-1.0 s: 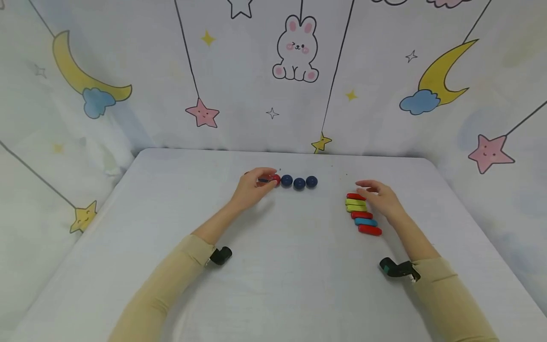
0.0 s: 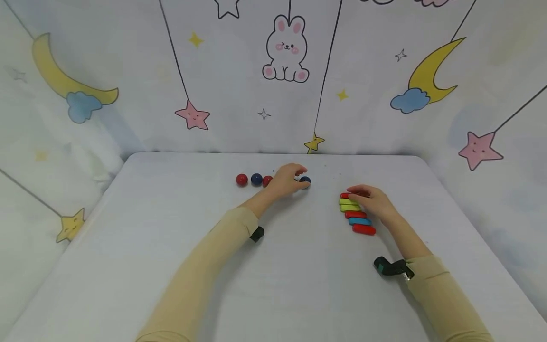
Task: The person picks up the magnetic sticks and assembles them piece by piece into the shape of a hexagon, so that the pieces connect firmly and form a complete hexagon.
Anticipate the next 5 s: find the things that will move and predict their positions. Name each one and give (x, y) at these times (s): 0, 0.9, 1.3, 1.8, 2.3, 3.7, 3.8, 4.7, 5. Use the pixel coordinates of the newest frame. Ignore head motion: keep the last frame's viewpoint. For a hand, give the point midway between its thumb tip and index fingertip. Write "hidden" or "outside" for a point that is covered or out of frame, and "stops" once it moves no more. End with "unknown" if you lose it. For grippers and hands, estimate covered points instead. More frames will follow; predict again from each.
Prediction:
dark blue magnetic ball: (305, 182) (311, 186) (300, 208) (268, 224) (253, 232) stops
red magnetic stick: (347, 196) (347, 196) (347, 196) (347, 196) (344, 195) (278, 226) (275, 227) (267, 230) (268, 230)
left hand: (310, 177) (315, 186) (304, 208) (272, 224) (255, 232) (255, 236) stops
right hand: (351, 193) (351, 193) (353, 193) (352, 193) (348, 193) (280, 227) (276, 228) (269, 231) (272, 221)

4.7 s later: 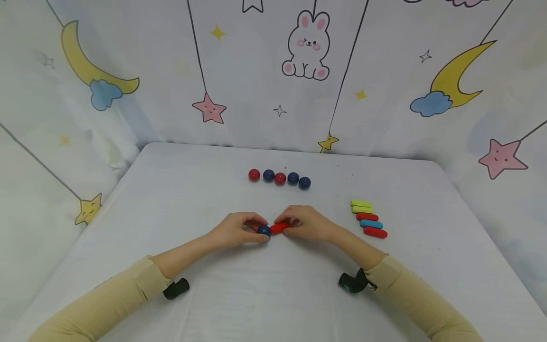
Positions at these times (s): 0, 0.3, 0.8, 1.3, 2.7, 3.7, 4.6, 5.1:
dark blue magnetic ball: (305, 183) (305, 183) (305, 183) (301, 194) (295, 220) stops
yellow-green magnetic stick: (362, 203) (362, 203) (362, 203) (362, 203) (362, 203) hidden (331, 205) (311, 218)
left hand: (268, 233) (268, 233) (268, 234) (268, 234) (279, 223) (295, 222) stops
right hand: (281, 228) (284, 219) (308, 181) (300, 194) (295, 220) (351, 197) (335, 206) (314, 218)

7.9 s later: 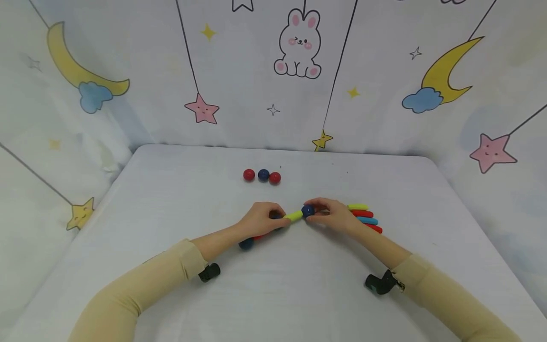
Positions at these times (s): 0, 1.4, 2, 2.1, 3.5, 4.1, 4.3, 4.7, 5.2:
dark blue magnetic ball: (246, 243) (237, 249) (234, 250) (234, 250) hidden hidden hidden hidden hidden
dark blue magnetic ball: (308, 211) (299, 216) (296, 215) (296, 215) (280, 216) (280, 216) (279, 215) (274, 214) (273, 214)
red magnetic ball: (275, 178) (275, 178) (275, 178) (275, 178) (275, 178) (276, 180) (289, 191) (309, 208) (303, 212)
red magnetic stick: (260, 237) (251, 241) (248, 241) (248, 241) hidden hidden hidden hidden hidden
yellow-green magnetic stick: (358, 207) (354, 206) (333, 207) (328, 209) (297, 217) (297, 216) (296, 216) (292, 214) (288, 216)
left hand: (289, 221) (300, 218) (297, 218) (297, 218) (291, 221) (290, 221) (289, 220) stops
right hand: (308, 212) (356, 202) (334, 209) (328, 210) (289, 190) (277, 180) (290, 191) (311, 209) (305, 213)

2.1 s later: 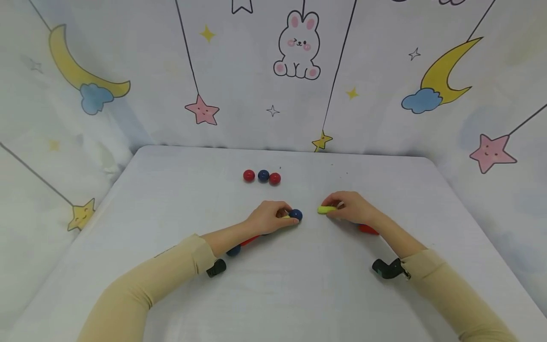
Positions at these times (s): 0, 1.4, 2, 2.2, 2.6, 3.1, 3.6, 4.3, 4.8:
dark blue magnetic ball: (296, 216) (280, 217) (280, 216) (278, 216) (274, 215) (273, 214) hidden hidden hidden
red magnetic ball: (275, 179) (275, 179) (276, 180) (288, 192) (308, 208) (303, 213) (301, 212) stops
yellow-green magnetic stick: (327, 209) (296, 217) (297, 217) (295, 216) (291, 214) (288, 217) stops
red magnetic stick: (363, 214) (363, 214) (363, 214) (363, 214) (363, 214) (363, 214) (363, 214) (359, 211) (319, 212)
right hand: (328, 211) (289, 191) (277, 181) (290, 192) (311, 209) (305, 213) (303, 213) (362, 213) (322, 212)

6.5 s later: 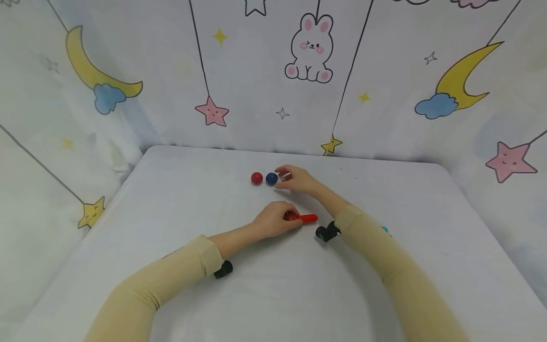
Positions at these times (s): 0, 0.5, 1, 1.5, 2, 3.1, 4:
dark blue magnetic ball: hidden hidden hidden hidden (198, 251) (216, 260) (273, 260)
dark blue magnetic ball: hidden hidden hidden hidden (231, 228) (230, 225) (246, 234)
red magnetic ball: (291, 217) (290, 217) (291, 208) (289, 195) stops
dark blue magnetic ball: (272, 179) (293, 189) (323, 208) (320, 201) stops
red magnetic stick: hidden hidden hidden hidden (214, 239) (224, 240) (262, 253)
red magnetic stick: (308, 219) (307, 218) (307, 209) (304, 199) stops
left hand: (301, 222) (302, 221) (302, 212) (298, 197) (270, 206) (223, 265) (269, 262)
right hand: (277, 179) (293, 190) (323, 209) (320, 200) stops

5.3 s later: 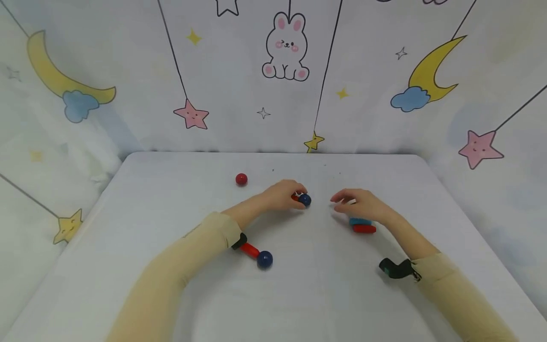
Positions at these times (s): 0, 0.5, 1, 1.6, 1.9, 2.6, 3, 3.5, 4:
dark blue magnetic ball: (265, 259) (265, 259) (261, 262) (253, 265) (248, 266) (233, 273) stops
dark blue magnetic ball: (242, 208) (242, 208) (233, 209) (224, 209) (220, 209) hidden hidden (205, 215) (205, 215)
red magnetic ball: hidden hidden hidden hidden (251, 195) hidden hidden (234, 200) (234, 200)
dark blue magnetic ball: (305, 199) (305, 200) (302, 201) (291, 199) (287, 200) (271, 202) stops
red magnetic ball: (241, 179) (241, 179) (241, 179) (241, 179) (241, 179) (241, 179) (241, 181) (289, 193) (303, 205)
red magnetic stick: (250, 250) (250, 250) (246, 253) (236, 255) (232, 257) (215, 265) stops
light blue magnetic stick: (360, 221) (346, 213) (316, 203) (306, 203) (302, 203) (287, 208) stops
left hand: (307, 200) (309, 200) (306, 201) (299, 203) (296, 205) (280, 209) stops
right hand: (336, 205) (346, 214) (315, 204) (307, 204) (300, 204) (253, 177) (245, 180) (291, 193) (304, 206)

